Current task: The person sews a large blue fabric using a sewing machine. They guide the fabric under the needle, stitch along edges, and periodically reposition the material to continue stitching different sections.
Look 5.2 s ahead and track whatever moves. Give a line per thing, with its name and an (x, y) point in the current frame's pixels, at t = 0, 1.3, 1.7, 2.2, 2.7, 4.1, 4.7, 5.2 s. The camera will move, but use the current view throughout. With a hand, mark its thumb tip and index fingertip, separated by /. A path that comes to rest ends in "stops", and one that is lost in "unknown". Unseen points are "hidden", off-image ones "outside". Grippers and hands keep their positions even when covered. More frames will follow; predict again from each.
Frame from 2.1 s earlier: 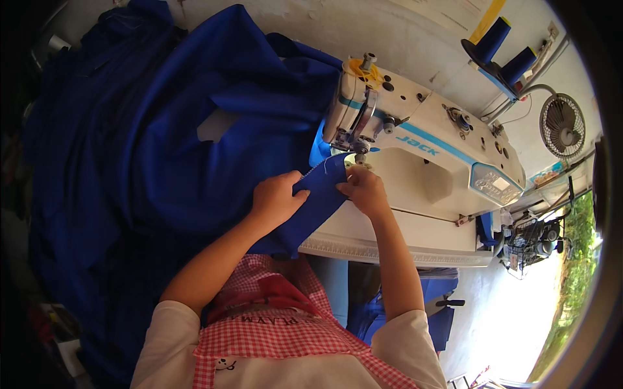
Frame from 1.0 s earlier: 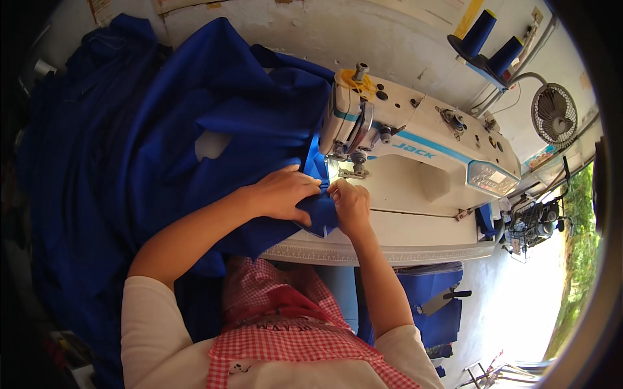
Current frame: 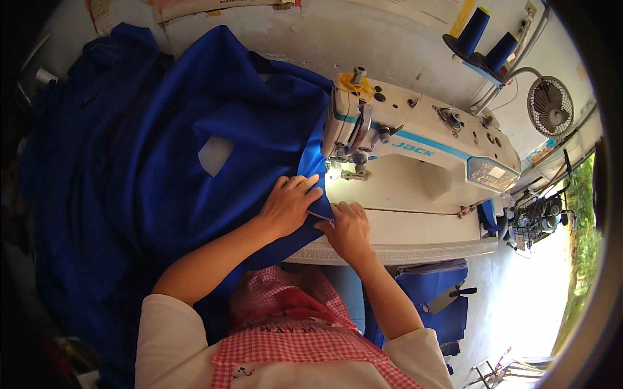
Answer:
large blue fabric: (232, 180) (225, 172) (224, 169) (223, 168) (223, 163) (207, 155) (226, 188) (234, 196)
left hand: (304, 203)/(316, 191) (320, 164)/(317, 164) (317, 159)/(316, 154) (314, 200)/(320, 191) (314, 183)/(320, 175) (311, 167)/(316, 168) (312, 191)/(322, 179) (313, 250)/(330, 233)
right hand: (319, 226)/(327, 211) (320, 217)/(327, 197) (318, 212)/(327, 193) (319, 207)/(326, 187) (322, 194)/(327, 188) (214, 258)/(211, 249) (358, 284)/(365, 277) (348, 259)/(342, 245)

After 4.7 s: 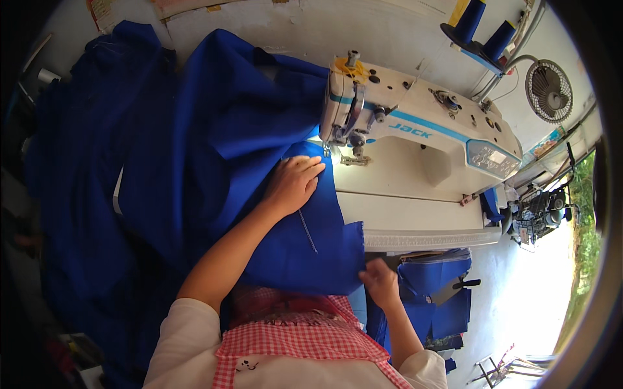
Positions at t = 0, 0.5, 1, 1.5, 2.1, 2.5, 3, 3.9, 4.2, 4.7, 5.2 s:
large blue fabric: (229, 175) (237, 182) (236, 180) (233, 178) (235, 164) (246, 151) (256, 164) (212, 201) (216, 180) (239, 215) (226, 205)
left hand: (315, 178)/(324, 166) (315, 237)/(331, 220) (314, 234)/(315, 230) (315, 231)/(318, 227) (308, 224)/(320, 217) (311, 187)/(322, 181) (293, 116)/(300, 112) (177, 263)/(169, 248) (280, 221)/(291, 208) (252, 187)/(234, 162) (322, 245)/(312, 240)
right hand: (360, 274)/(367, 267) (350, 246)/(344, 231) (340, 236)/(345, 223) (333, 225)/(336, 223) (337, 230)/(329, 217) (339, 193)/(331, 179) (347, 250)/(345, 233) (386, 263)/(377, 257) (343, 281)/(342, 279) (388, 233)/(388, 212) (331, 221)/(332, 215)

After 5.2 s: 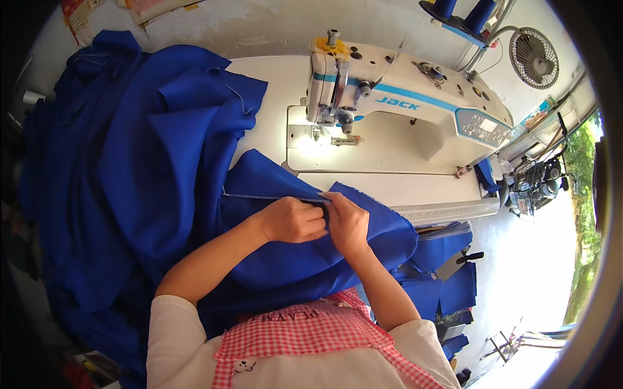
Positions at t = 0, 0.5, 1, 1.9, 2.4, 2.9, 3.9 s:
large blue fabric: (219, 199) (220, 194) (214, 194) (222, 178) (218, 180) (198, 190) (170, 182)
left hand: (320, 229)/(309, 225) (320, 213)/(339, 197) (302, 215)/(320, 195) (314, 171)/(318, 151) (317, 161)/(320, 151) (257, 153)/(256, 126) (259, 120)/(253, 105)
right hand: (327, 204)/(327, 198) (362, 196)/(371, 191) (333, 189)/(339, 187) (331, 138)/(335, 138) (327, 136)/(333, 136) (314, 217)/(324, 217) (275, 237)/(270, 226)

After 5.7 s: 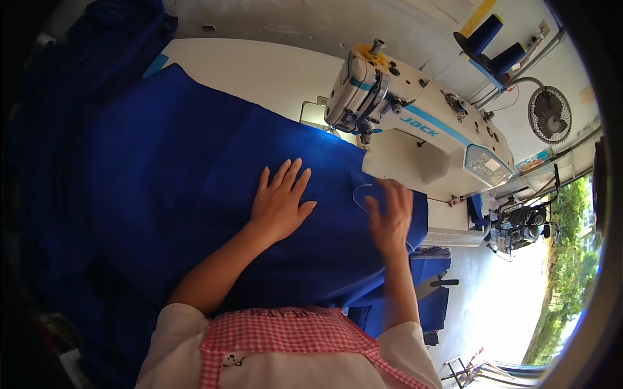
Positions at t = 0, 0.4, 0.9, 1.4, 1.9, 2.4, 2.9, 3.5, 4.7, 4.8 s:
large blue fabric: (219, 199) (215, 188) (223, 187) (226, 175) (230, 172) (216, 181) (213, 230) (234, 225) (267, 256) (249, 251)
left hand: (311, 202)/(305, 169) (311, 186)/(315, 172) (321, 207)/(336, 193) (319, 195)/(333, 181) (319, 188)/(334, 170) (312, 144)/(312, 135) (220, 161)/(218, 152) (295, 148)/(299, 132) (219, 214)/(228, 200) (266, 189)/(276, 169)
right hand: (373, 199)/(387, 181) (342, 213)/(334, 182) (344, 157)/(345, 158) (335, 143)/(339, 141) (336, 140)/(338, 138) (337, 135)/(343, 127) (325, 188)/(326, 169) (320, 185)/(324, 179) (315, 252)/(318, 241) (292, 247)/(297, 235)

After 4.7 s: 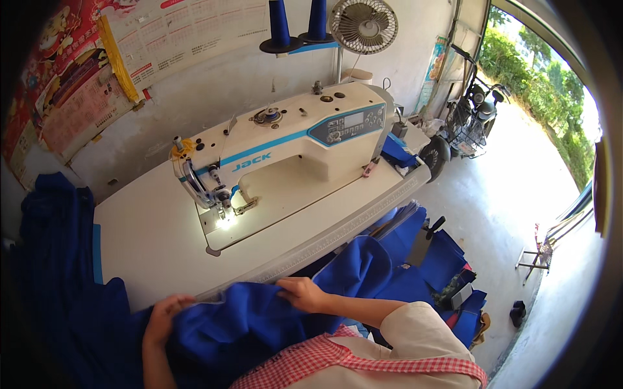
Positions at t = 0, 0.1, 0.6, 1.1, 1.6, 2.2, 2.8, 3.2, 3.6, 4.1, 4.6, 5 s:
large blue fabric: (238, 326) (216, 330) (156, 352) (164, 383) (240, 339) (243, 314) (233, 292) (215, 328) (208, 354) (203, 349) (210, 352) (182, 373)
left hand: (184, 318)/(187, 305) (202, 281)/(199, 263) (288, 294)/(294, 277) unknown
right hand: (274, 299)/(269, 290) (229, 311)/(229, 300) outside (245, 355)/(255, 336) (275, 283)/(260, 270) (295, 200)/(280, 196) (332, 216)/(325, 209) (374, 240)/(362, 236) (203, 256)/(193, 252) (181, 257)/(182, 253) (184, 250)/(184, 246) (190, 248)/(190, 248)

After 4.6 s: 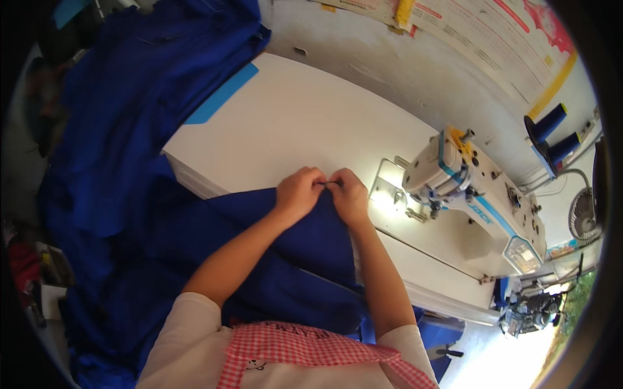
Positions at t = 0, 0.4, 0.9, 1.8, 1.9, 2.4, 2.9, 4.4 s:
large blue fabric: (248, 272) (198, 256) (242, 277) (286, 261) (289, 257) (291, 262) (277, 274) (262, 219)
left hand: (323, 188)/(322, 183) (327, 202)/(329, 200) (334, 202)/(335, 195) (375, 203)/(384, 202) (376, 202)/(386, 202) (326, 197)/(328, 189) (255, 242)/(258, 228) (419, 201)/(433, 197)
right hand: (333, 185)/(338, 182) (342, 190)/(343, 191) (347, 198)/(349, 199) (382, 239)/(376, 226) (382, 238)/(377, 224) (380, 258)/(381, 240) (322, 351)/(313, 319) (293, 341)/(292, 325)

